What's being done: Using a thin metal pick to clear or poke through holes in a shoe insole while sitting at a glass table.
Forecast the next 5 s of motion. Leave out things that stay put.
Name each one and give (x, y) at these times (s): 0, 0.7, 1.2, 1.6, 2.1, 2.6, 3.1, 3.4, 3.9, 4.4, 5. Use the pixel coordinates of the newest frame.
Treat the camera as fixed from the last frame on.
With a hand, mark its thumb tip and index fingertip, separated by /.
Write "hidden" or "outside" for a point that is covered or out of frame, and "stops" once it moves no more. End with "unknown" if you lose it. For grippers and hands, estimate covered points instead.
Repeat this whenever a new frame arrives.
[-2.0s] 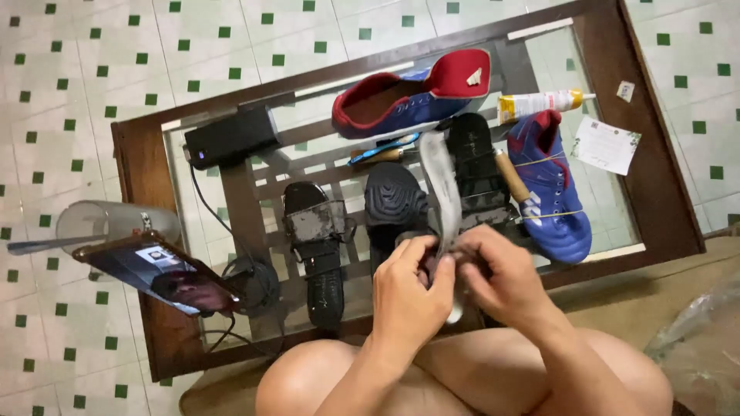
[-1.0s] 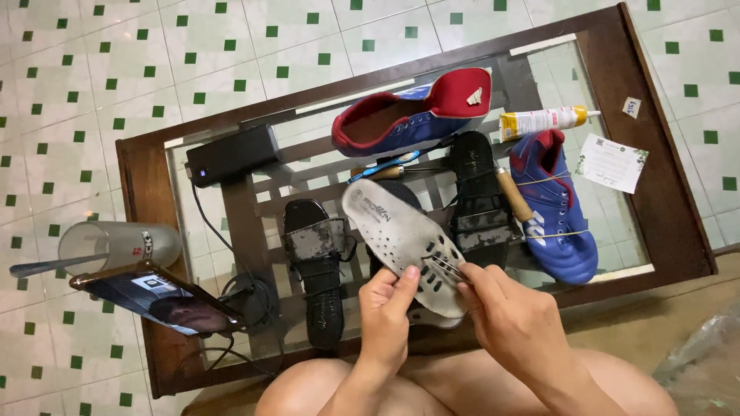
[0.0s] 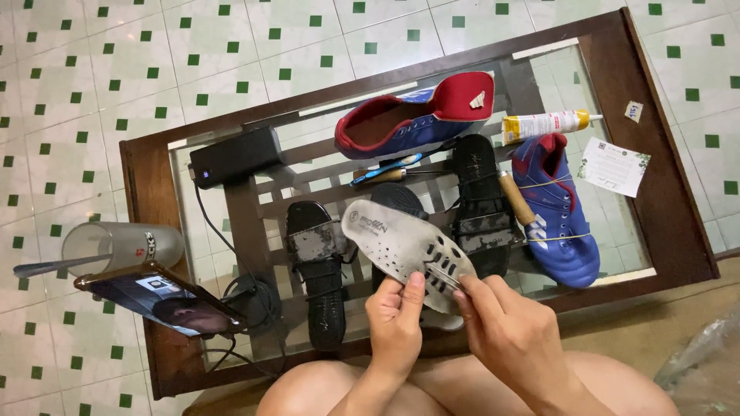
right hand: (466, 290)/(465, 273) (456, 296)/(448, 301) (455, 291)/(448, 306) (457, 287)/(456, 277) (453, 296)/(449, 280) (454, 296)/(444, 295) (453, 295)/(445, 296) (452, 288)/(457, 279) (451, 296)/(453, 281) (452, 294)/(452, 281) (452, 295)/(450, 287)

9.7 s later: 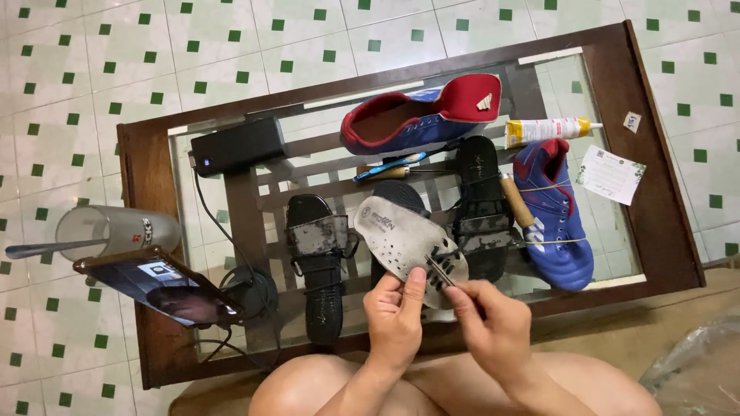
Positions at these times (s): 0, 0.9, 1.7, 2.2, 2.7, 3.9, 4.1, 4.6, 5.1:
right hand: (453, 297)/(452, 292) (452, 292)/(456, 282) (456, 293)/(466, 286) (457, 286)/(464, 282) (454, 287)/(462, 284) (463, 293)/(457, 303) (460, 297)/(471, 294) stops

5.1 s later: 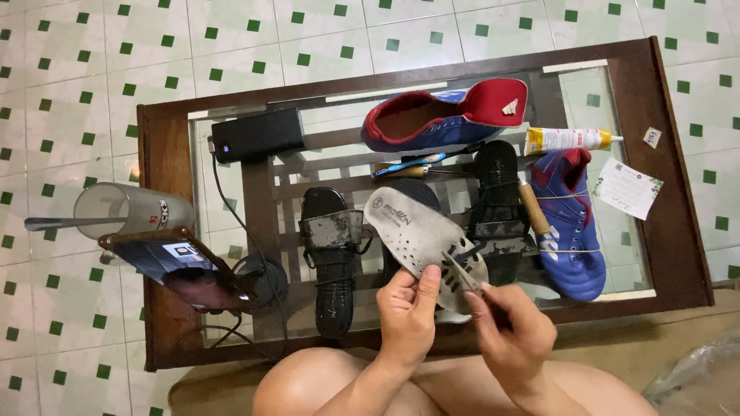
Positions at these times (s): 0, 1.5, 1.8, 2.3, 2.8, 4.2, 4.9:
thin metal pick: (464, 275) (476, 278) (565, 222) (465, 276) (452, 280) stops
left hand: (435, 275)/(445, 264) (423, 267)/(435, 255) (420, 265)/(431, 253) (419, 268)/(433, 258) (425, 272)/(438, 262) (435, 279)/(444, 266) (434, 280)/(445, 271)
right hand: (471, 298)/(483, 292) (483, 291)/(494, 263) (573, 251)/(582, 226) (477, 301)/(479, 280) (467, 300)/(471, 281) (469, 289)/(472, 280) (465, 295)/(469, 281)

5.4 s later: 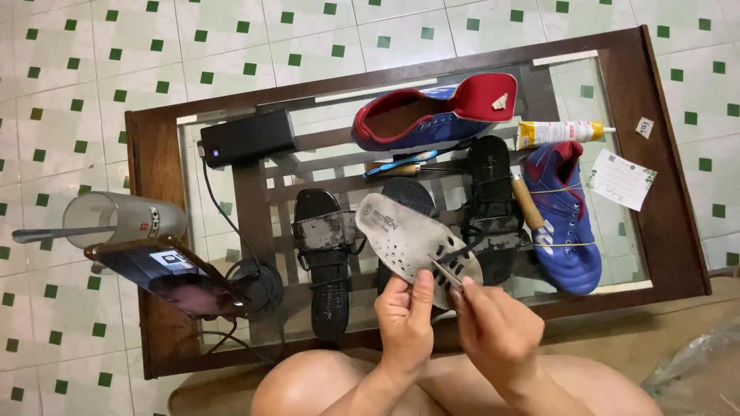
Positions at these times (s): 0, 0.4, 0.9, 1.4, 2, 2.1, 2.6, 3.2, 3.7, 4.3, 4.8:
right hand: (461, 291)/(466, 280) (461, 292)/(469, 283) (466, 292)/(475, 287) (466, 294)/(475, 284) (465, 291)/(472, 290) (463, 288)/(470, 285) (462, 290)/(469, 286) (463, 303)/(459, 305) stops

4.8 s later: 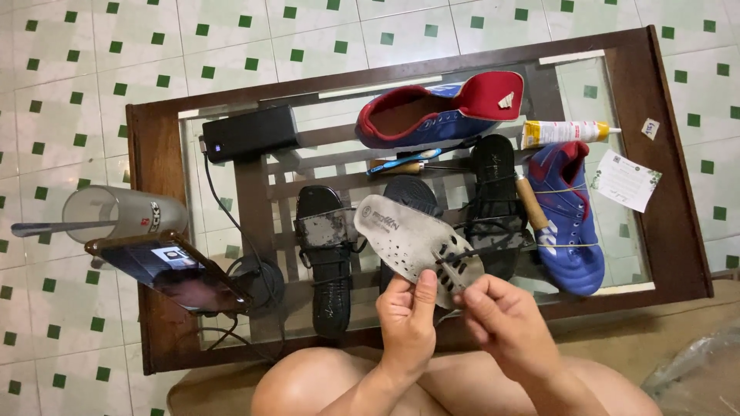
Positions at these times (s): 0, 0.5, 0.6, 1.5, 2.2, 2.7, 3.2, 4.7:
right hand: (473, 295)/(462, 303) (463, 303)/(461, 299) (471, 299)/(471, 302) (470, 295)/(476, 296) (473, 297)/(475, 302) (473, 294)/(467, 284) (465, 286)/(472, 271) (469, 296)/(478, 285)

